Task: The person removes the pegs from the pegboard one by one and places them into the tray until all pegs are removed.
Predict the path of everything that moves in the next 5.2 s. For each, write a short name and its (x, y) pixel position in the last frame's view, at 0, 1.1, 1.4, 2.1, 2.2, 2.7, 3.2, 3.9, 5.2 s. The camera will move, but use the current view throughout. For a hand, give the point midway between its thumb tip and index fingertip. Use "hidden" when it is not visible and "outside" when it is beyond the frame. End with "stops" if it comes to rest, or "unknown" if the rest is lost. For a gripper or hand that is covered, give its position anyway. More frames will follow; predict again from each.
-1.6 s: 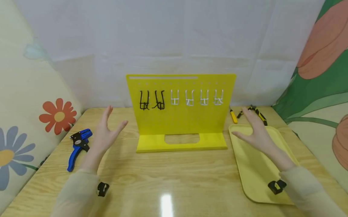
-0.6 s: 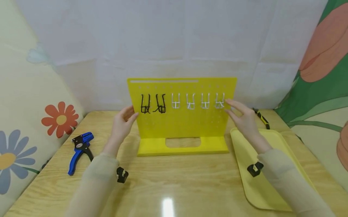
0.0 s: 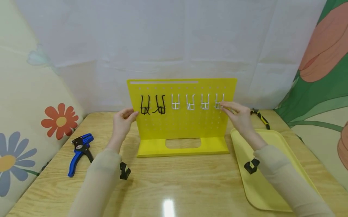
white wire peg hook: (219, 103) (219, 103) (220, 103) (219, 102) (221, 102) (243, 105) (249, 122) (246, 138) (243, 142)
right hand: (208, 106) (207, 105) (207, 104) (208, 105) (209, 105) (232, 106) (238, 118) (233, 130) (233, 125)

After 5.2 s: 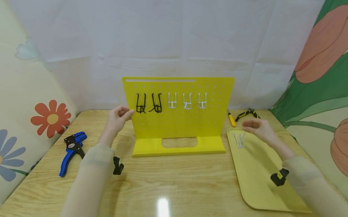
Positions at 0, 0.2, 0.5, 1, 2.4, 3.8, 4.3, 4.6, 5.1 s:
white wire peg hook: (202, 102) (202, 102) (202, 102) (202, 102) (203, 102) (220, 100) (247, 110) (254, 121) (261, 135)
right hand: (230, 125) (231, 118) (228, 109) (212, 105) (189, 108) (206, 103) (235, 111) (243, 118) (249, 129)

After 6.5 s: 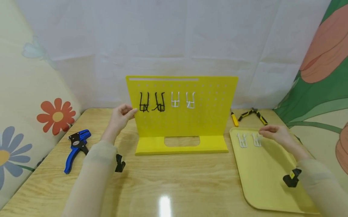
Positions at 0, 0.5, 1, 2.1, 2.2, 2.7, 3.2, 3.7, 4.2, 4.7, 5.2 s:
white wire peg hook: (190, 102) (190, 102) (190, 102) (190, 102) (190, 102) (190, 102) (190, 102) (190, 103) (207, 112) (235, 133) (253, 146)
right hand: (247, 130) (248, 111) (230, 105) (181, 107) (180, 107) (174, 108) (174, 107) (174, 108) (193, 116) (221, 134) (241, 141)

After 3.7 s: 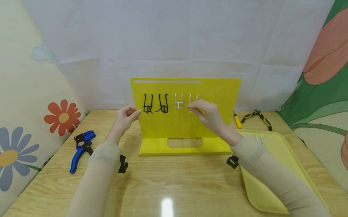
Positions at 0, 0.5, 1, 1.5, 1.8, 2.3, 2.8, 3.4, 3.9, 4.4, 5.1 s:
white wire peg hook: (194, 104) (210, 113) (238, 134) (256, 148) (256, 154) (253, 161) (250, 161) (250, 162) (250, 162) (250, 162) hidden
right hand: (177, 109) (196, 117) (225, 135) (244, 142) (245, 146) (240, 150) (238, 149) (234, 140) (216, 128) (195, 122) (172, 112)

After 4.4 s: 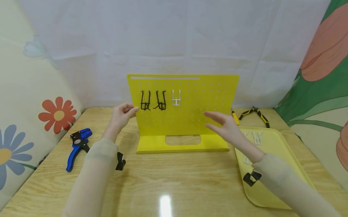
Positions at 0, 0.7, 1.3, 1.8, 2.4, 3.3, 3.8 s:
right hand: (193, 119) (170, 110) (163, 106) stops

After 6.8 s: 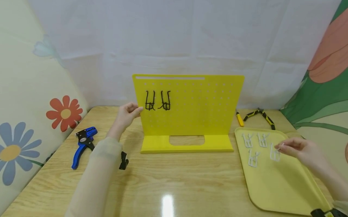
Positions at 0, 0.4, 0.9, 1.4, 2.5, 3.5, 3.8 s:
white wire peg hook: (276, 153) (271, 160) stops
right hand: (265, 145) (260, 150) (258, 151) (256, 137) (187, 117) (148, 112) (148, 111)

